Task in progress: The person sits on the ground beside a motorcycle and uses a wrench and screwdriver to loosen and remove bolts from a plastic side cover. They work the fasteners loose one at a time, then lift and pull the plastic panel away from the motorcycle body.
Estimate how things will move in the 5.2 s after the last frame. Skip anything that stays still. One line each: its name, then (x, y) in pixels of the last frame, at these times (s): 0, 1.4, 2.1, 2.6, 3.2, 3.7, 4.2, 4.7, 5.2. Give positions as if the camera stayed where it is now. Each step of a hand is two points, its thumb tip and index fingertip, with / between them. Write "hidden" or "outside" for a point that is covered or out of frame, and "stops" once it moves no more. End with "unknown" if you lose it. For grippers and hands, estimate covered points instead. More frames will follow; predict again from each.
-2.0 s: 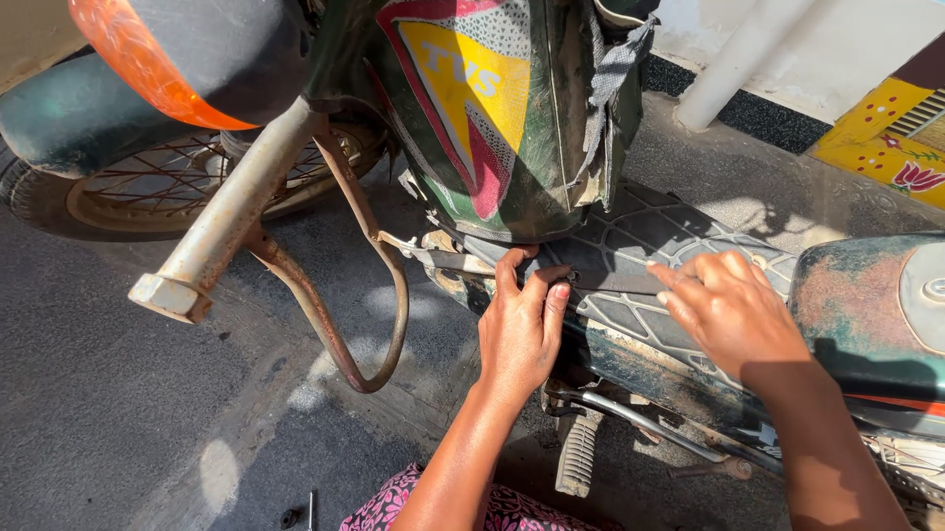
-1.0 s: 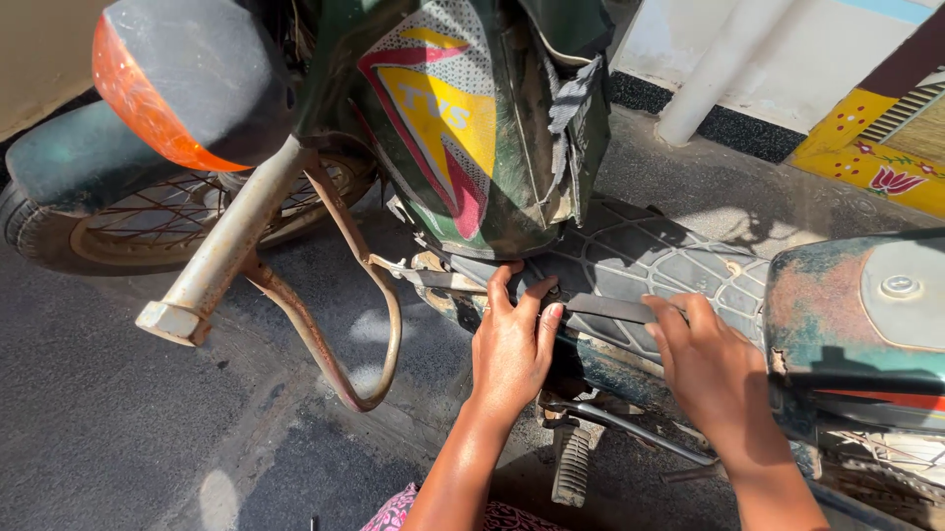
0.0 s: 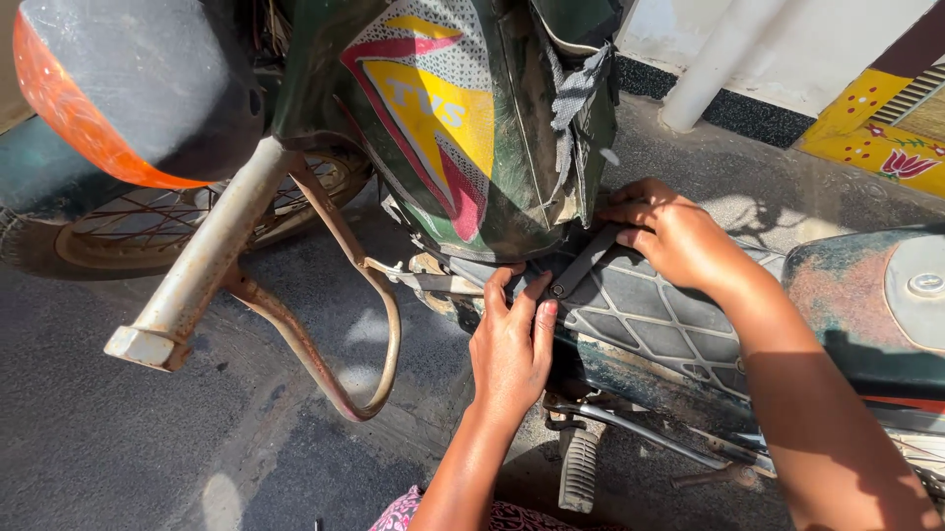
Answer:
flat dark metal wrench: (591, 254) (615, 270) (625, 327) (626, 300) (580, 251) (568, 262) (562, 263) (557, 284) (682, 508)
left hand: (549, 301)/(543, 272) (565, 311)/(551, 283) (569, 308)/(554, 281) (567, 306)/(553, 278) (554, 297)/(546, 282) (536, 294)/(537, 279) (545, 303)/(548, 284) (572, 330)/(546, 279) (559, 296)/(562, 277)
right hand: (620, 236)/(601, 218) (644, 276)/(649, 239) (638, 364)/(665, 329) (654, 328)/(671, 288) (600, 213)/(592, 189) (585, 177)/(577, 151) (565, 207)/(560, 190) (566, 291)/(569, 245) (695, 486)/(692, 452)

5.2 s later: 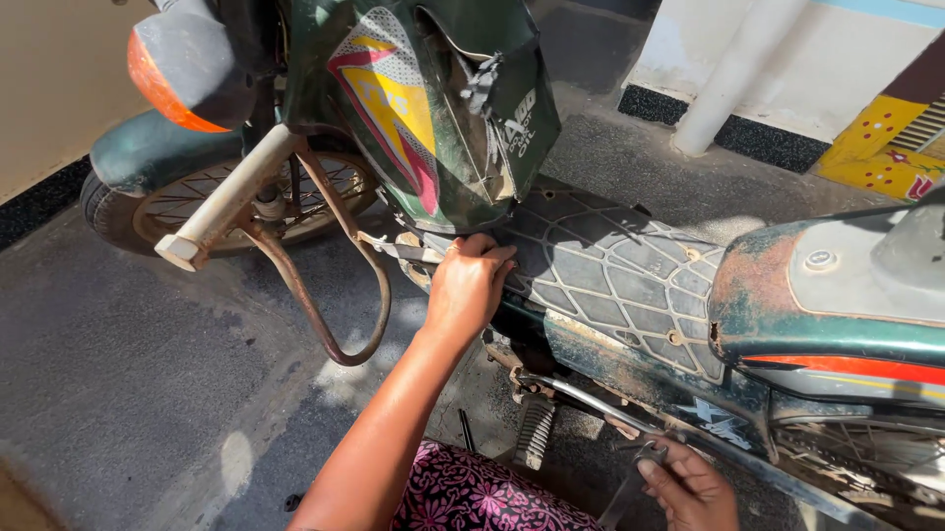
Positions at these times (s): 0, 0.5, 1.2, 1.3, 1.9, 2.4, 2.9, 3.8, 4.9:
flat dark metal wrench: (632, 484) (661, 508) (642, 450) (644, 448) (644, 455) (647, 450) stops
left hand: (509, 268)/(513, 252) (519, 263)/(501, 258) (515, 250)/(511, 241) (511, 250)/(517, 240) (514, 256)/(520, 243) (517, 252)/(519, 241) (521, 256)/(520, 245) stops
right hand: (645, 464)/(648, 435) (675, 494)/(683, 470) (650, 439)/(659, 418) (653, 436)/(663, 418) (653, 439)/(662, 420) (655, 434)/(663, 414) stops

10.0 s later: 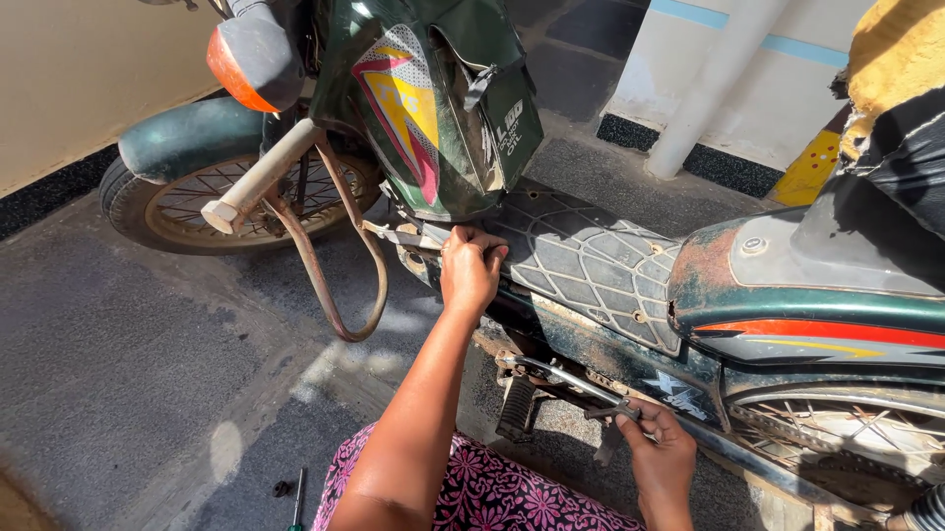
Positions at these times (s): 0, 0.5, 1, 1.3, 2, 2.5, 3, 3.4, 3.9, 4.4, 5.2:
flat dark metal wrench: (614, 432) (616, 434) (615, 434) (618, 430) (624, 434) (587, 318) (508, 257) (523, 295) (536, 374) (544, 374) (603, 421)
small dark bolt: hidden hidden (498, 248) (488, 259) (467, 282) (471, 296) (465, 293) (469, 294) (503, 313) (515, 318) (573, 367)
left hand: (506, 251)/(503, 243) (509, 248)/(503, 242) (519, 247)/(494, 237) (507, 249)/(500, 244) (454, 277)/(461, 280) (460, 290)/(472, 296) (456, 289)/(468, 296) (460, 291)/(472, 297) (493, 308)/(499, 308) (510, 317)/(510, 312) (570, 381)/(568, 358)
right hand: (622, 418)/(630, 403) (625, 420)/(632, 403) (623, 417)/(632, 399) (624, 415)/(632, 398) (649, 418)/(654, 401) (598, 287)/(580, 269) (491, 258)/(503, 251) (500, 292)/(505, 289) (516, 331)/(508, 324) (526, 330)/(522, 323) (584, 379)/(579, 361)

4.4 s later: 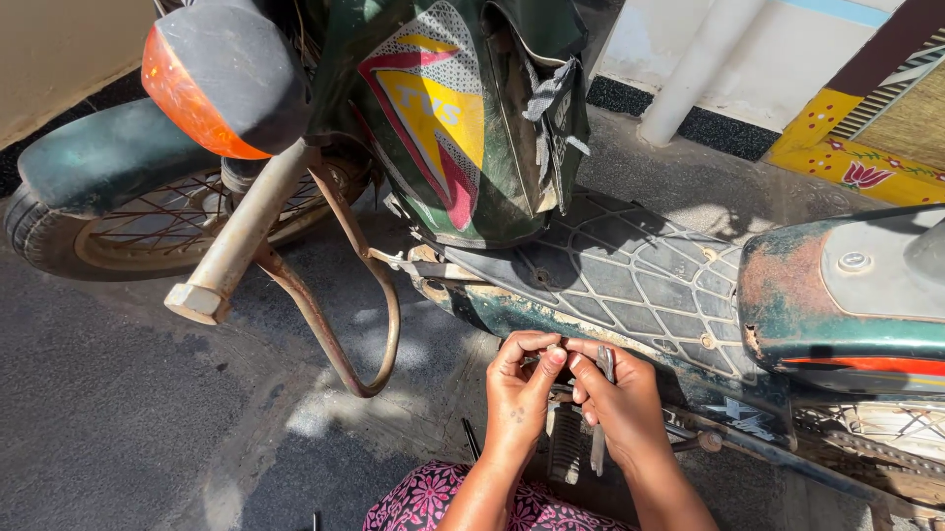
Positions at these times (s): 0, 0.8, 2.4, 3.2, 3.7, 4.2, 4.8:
flat dark metal wrench: (601, 410) (680, 466) hidden hidden hidden hidden hidden
grey web-patterned footboard cover: (623, 277) (623, 277) (623, 277) (623, 277) (587, 272) (569, 250) (568, 238)
small dark bolt: (563, 347) (638, 402) hidden hidden hidden hidden hidden
left hand: (561, 351)/(559, 343) (637, 420)/(631, 392) (589, 430)/(589, 412) (498, 300)/(510, 304) (493, 274)/(517, 300) (506, 271)/(527, 311) (525, 273)/(547, 299)
right hand: (574, 358)/(566, 348) (653, 418)/(642, 394) outside unknown

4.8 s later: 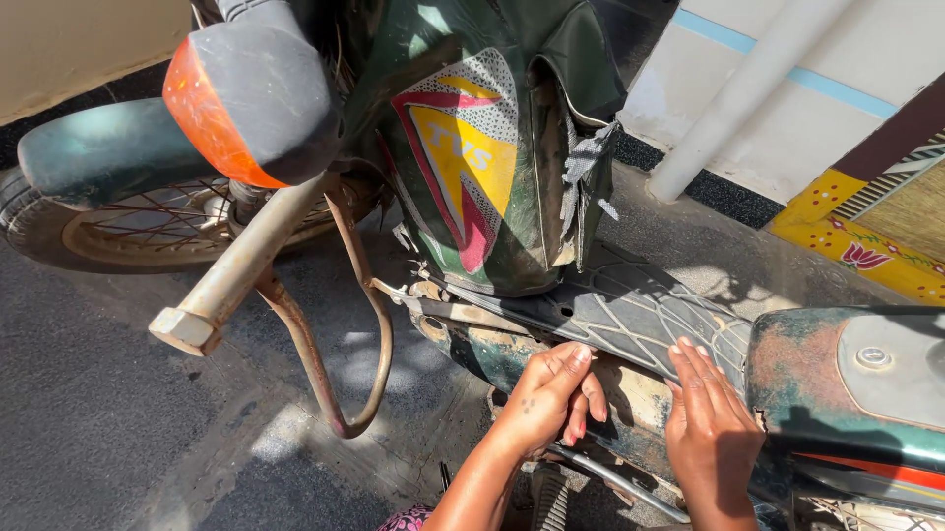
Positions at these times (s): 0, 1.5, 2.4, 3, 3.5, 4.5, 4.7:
grey web-patterned footboard cover: (628, 313) (633, 321) (679, 305) (681, 313) (698, 305) (768, 326) (730, 306)
left hand: (582, 345)/(599, 373) (659, 375)/(643, 419) (687, 331)/(687, 382) (673, 357)/(682, 387) (698, 326)/(707, 362) (798, 359)/(730, 392) (868, 291)/(817, 294)
right hand: (678, 383)/(675, 350) (684, 411)/(693, 380) (714, 382)/(727, 351) (702, 404)/(706, 350) (742, 372)/(737, 325) (758, 400)/(763, 374) (773, 411)/(777, 378)

